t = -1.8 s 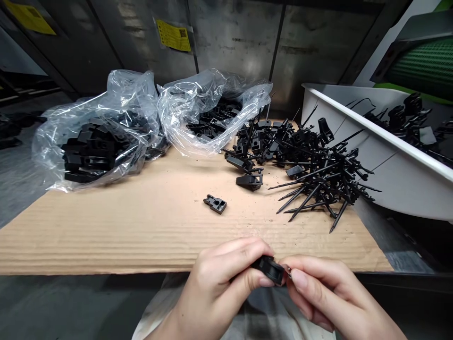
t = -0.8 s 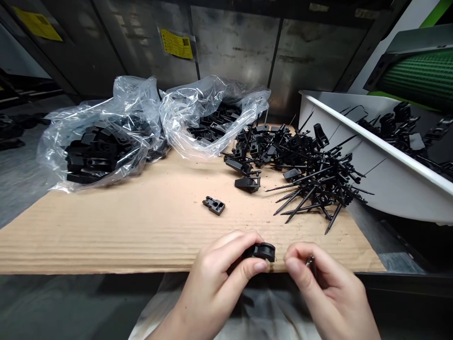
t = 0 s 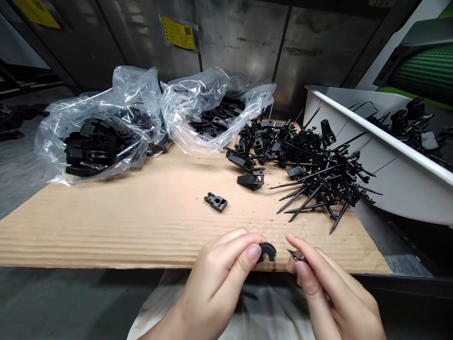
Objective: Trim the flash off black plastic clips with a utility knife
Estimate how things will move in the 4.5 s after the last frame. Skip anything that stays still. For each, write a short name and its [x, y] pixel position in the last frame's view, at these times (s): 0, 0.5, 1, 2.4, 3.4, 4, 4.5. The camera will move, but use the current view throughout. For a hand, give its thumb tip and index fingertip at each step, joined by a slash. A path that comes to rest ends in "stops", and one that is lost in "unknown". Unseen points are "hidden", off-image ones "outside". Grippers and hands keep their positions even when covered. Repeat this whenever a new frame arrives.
black plastic clip: [265, 251] [266, 251] [266, 249] [258, 259] [263, 267] [258, 262] [255, 257]
metal utility knife: [298, 256] [287, 260] [273, 283] [276, 261] [278, 260] [287, 271] [277, 270]
left hand: [258, 244]/[275, 258] [261, 241]/[269, 272] [260, 239]/[271, 259] [261, 274]/[262, 264] [265, 277]/[267, 267] [260, 271]/[259, 259] [256, 267]/[257, 258]
right hand: [297, 270]/[286, 244] [292, 272]/[283, 260] [293, 288]/[277, 293] [276, 270]/[261, 263] [281, 270]/[265, 267] [288, 266]/[276, 271] [272, 281]/[265, 267]

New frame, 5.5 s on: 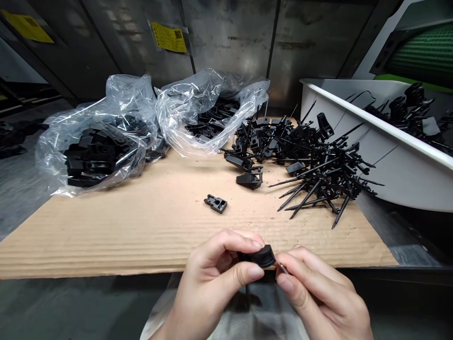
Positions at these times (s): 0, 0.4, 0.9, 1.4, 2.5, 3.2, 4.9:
metal utility knife: [282, 268] [281, 267] [279, 268] [281, 271] [275, 260] [274, 256] hidden
left hand: [261, 267]/[261, 258] [264, 268]/[264, 257] [264, 267]/[259, 257] [264, 265]/[257, 255] [255, 249]/[260, 246] [251, 248]/[264, 253] [258, 254]/[262, 243]
right hand: [275, 276]/[263, 264] [277, 279]/[265, 273] [276, 277]/[266, 273] [275, 284]/[265, 279] [281, 267]/[271, 269] [280, 264]/[271, 260] unknown

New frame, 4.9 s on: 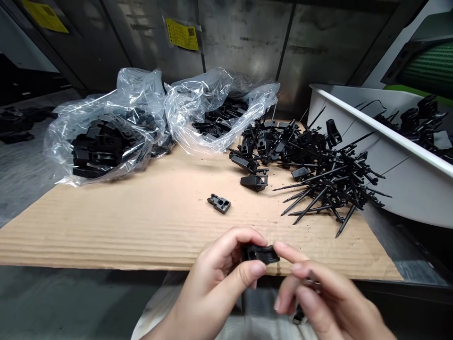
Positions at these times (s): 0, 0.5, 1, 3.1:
black plastic clip: [260, 253] [257, 258] [260, 261] [264, 270]
metal utility knife: hidden [284, 270] [282, 266] [300, 274]
left hand: [261, 258]/[267, 248] [259, 259]/[266, 254] [257, 252]/[273, 272] [265, 279]/[270, 251]

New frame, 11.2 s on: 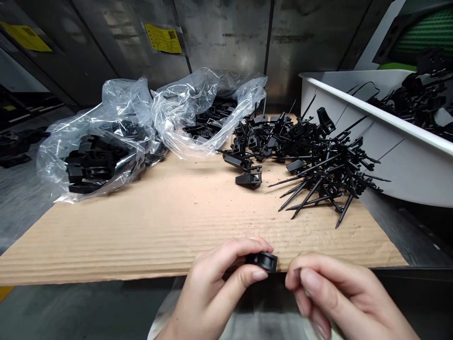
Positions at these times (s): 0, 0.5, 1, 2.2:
black plastic clip: [263, 262] [265, 259] [267, 252] [266, 260]
left hand: [261, 268]/[275, 255] [264, 271]/[273, 259] [259, 257]/[275, 253] [257, 252]/[275, 263]

